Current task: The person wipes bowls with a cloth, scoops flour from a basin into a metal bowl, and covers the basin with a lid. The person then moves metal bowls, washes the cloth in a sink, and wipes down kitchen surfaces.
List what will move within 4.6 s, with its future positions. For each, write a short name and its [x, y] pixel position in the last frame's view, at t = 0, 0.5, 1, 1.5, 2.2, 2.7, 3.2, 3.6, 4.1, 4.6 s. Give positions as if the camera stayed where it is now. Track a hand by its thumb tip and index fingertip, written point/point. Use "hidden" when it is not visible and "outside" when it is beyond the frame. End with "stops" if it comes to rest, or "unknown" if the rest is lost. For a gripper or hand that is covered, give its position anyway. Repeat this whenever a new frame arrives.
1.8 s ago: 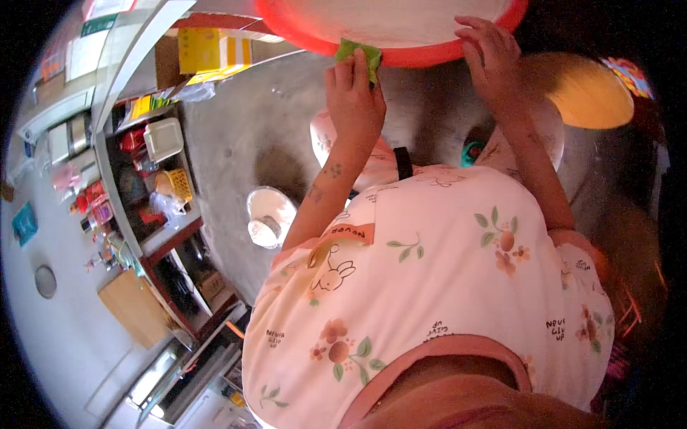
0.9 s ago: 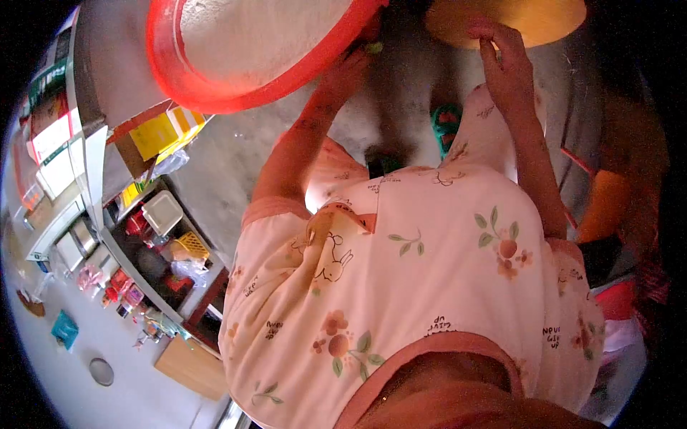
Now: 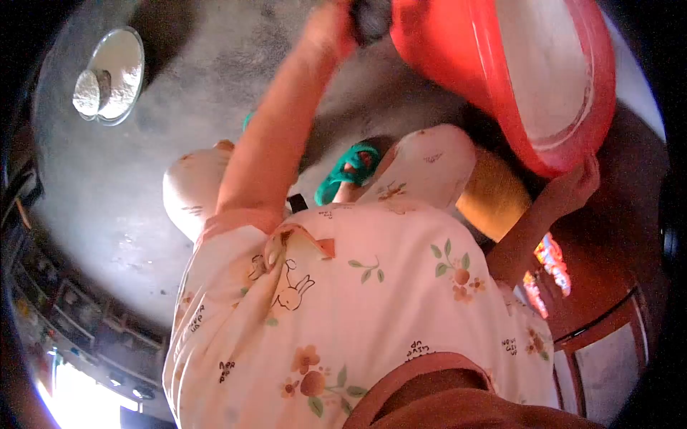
green and dark gray cloth: [368, 18] [411, 5] outside [417, 25] [412, 98] [423, 66] [427, 73] [467, 165] [508, 223] [535, 201]
left hand: outside [454, 38]/[460, 21] outside [440, 66]/[452, 43] [400, 55]/[416, 55] [415, 48]/[429, 45] [480, 21]/[498, 36] [503, 151]/[493, 162] [507, 238]/[491, 225] outside
right hand: [583, 161]/[587, 153] [576, 189]/[580, 173] [568, 178]/[568, 164] [568, 176]/[566, 161] [567, 178]/[564, 158] [571, 187]/[569, 171] [570, 199]/[572, 189] [564, 206]/[568, 202] [502, 225]/[518, 222] [526, 194]/[545, 202]

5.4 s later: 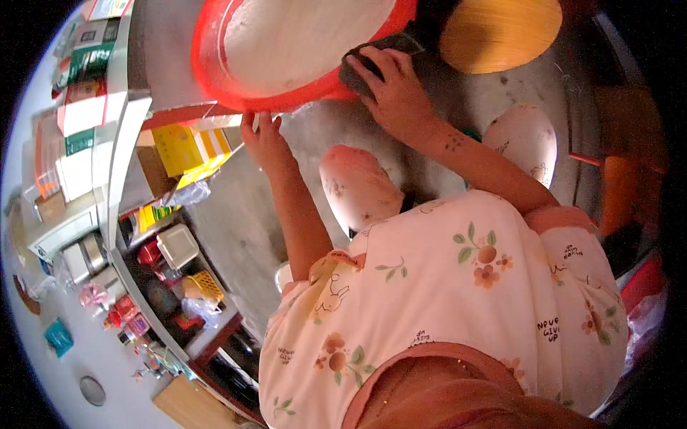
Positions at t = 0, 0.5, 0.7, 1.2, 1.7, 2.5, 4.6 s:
green and dark gray cloth: [376, 61] [371, 53] [384, 27] [295, 148] [237, 108] [212, 157] hidden
left hand: [262, 110]/[252, 105] [282, 146]/[281, 138] [289, 151]/[289, 141] [279, 143]/[291, 126] [259, 95]/[226, 107] [191, 160]/[194, 152] unknown
right hand: [367, 96]/[354, 60] [383, 59]/[364, 36] [394, 29]/[384, 7] [307, 158]/[287, 135] [343, 114]/[324, 99] [385, 78]/[366, 71] unknown

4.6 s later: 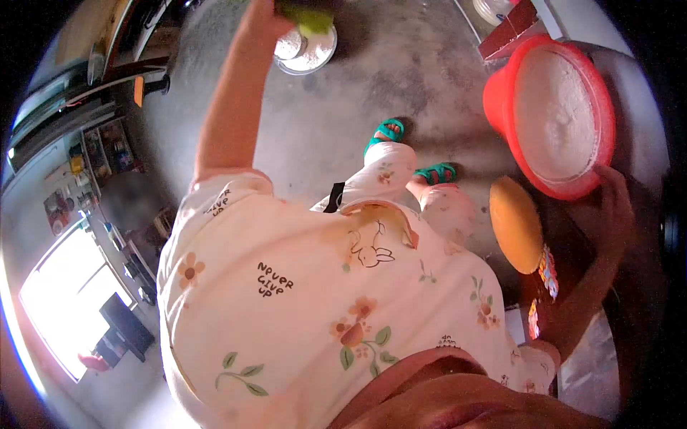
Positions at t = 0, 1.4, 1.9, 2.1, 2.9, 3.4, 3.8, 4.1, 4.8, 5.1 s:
green and dark gray cloth: hidden [273, 73] [289, 64] [290, 63] [282, 62] [284, 43] [367, 19] [497, 81] [518, 138] [538, 156]
small metal bowl: [288, 44] [288, 44] [296, 37] [297, 36] [291, 33] [301, 9] outside [556, 94] [555, 133] [566, 138]

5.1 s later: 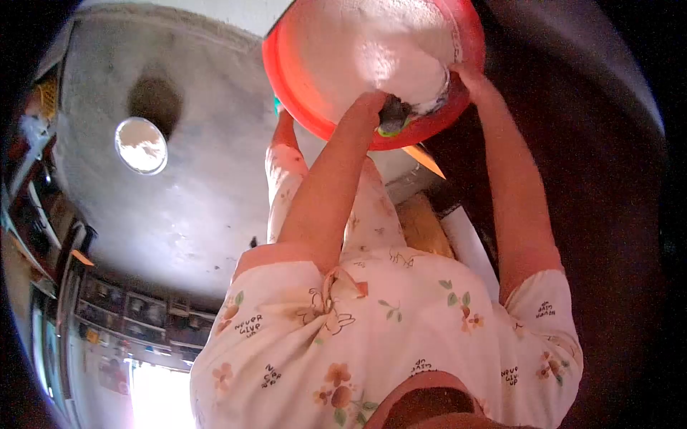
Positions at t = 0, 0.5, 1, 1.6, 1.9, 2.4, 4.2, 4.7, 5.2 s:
green and dark gray cloth: [392, 116] [415, 99] [415, 92] [407, 103] [412, 115] [404, 108] [241, 234] [228, 248] [194, 231]
small metal bowl: [413, 84] [422, 63] [418, 57] [410, 74] [419, 93] [412, 81] [392, 165] outside hidden
left hand: [389, 106]/[390, 101] [414, 99]/[413, 94] [416, 90]/[417, 88] [405, 97]/[407, 95] [406, 109]/[407, 107] [397, 95]/[398, 94] [227, 231]/[227, 227] [210, 242]/[213, 237] [175, 221]/[180, 217]
right hand: [447, 61]/[442, 64] [437, 33]/[429, 32] [433, 20]/[440, 26] [432, 29]/[432, 36] [445, 46]/[449, 54] [451, 49]/[456, 57] [449, 143]/[447, 134] [421, 25]/[418, 24] outside

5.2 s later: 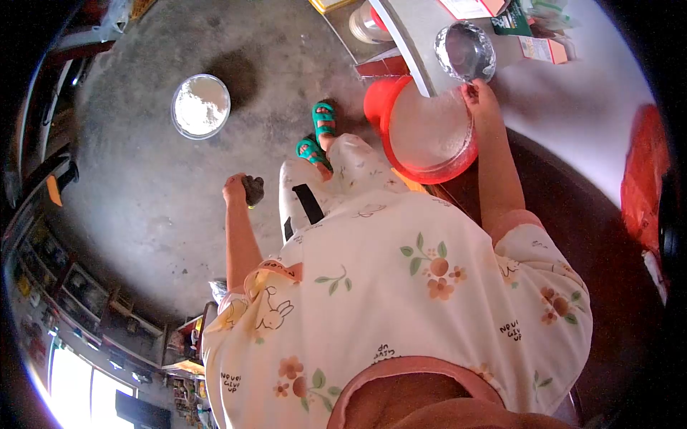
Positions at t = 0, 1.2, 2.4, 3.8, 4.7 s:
green and dark gray cloth: [252, 190] [192, 146] [168, 129] [188, 144] [204, 157]
small metal bowl: [466, 53] hidden hidden [134, 113] [134, 113]
large metal basin: [201, 106] [202, 109] [207, 90] [223, 123] [239, 135]
left hand: [240, 174]/[244, 173] [188, 136]/[190, 134] [169, 112]/[170, 112] [187, 127]/[189, 126] [202, 148]/[202, 149]
right hand: [474, 77]/[471, 80] [223, 78]/[224, 78] [258, 71]/[257, 72] [261, 109]/[263, 111] [277, 114]/[282, 116]

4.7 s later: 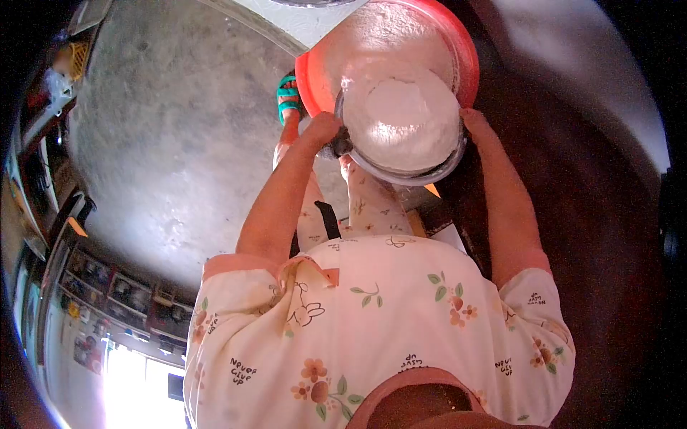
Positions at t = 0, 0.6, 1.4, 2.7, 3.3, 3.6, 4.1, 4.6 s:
green and dark gray cloth: [338, 142] [335, 141] [332, 131] [343, 144] [354, 155] [349, 153] [353, 153] [356, 157]
large metal basin: [401, 122] [403, 119] [405, 104] [418, 119] [424, 132] stops
left hand: [338, 126]/[333, 126] [344, 123]/[341, 129] [337, 113]/[340, 119] [352, 138]/[354, 142] [356, 146]/[358, 151] [352, 139]/[354, 143] [356, 140]/[357, 146] [359, 147]/[363, 149]
right hand: [457, 111]/[455, 114] [456, 105]/[455, 108] [455, 74]/[456, 76] [457, 88]/[463, 89] [472, 90]/[476, 94] [467, 82]/[468, 80] [469, 91]/[469, 88] [462, 97]/[463, 95]

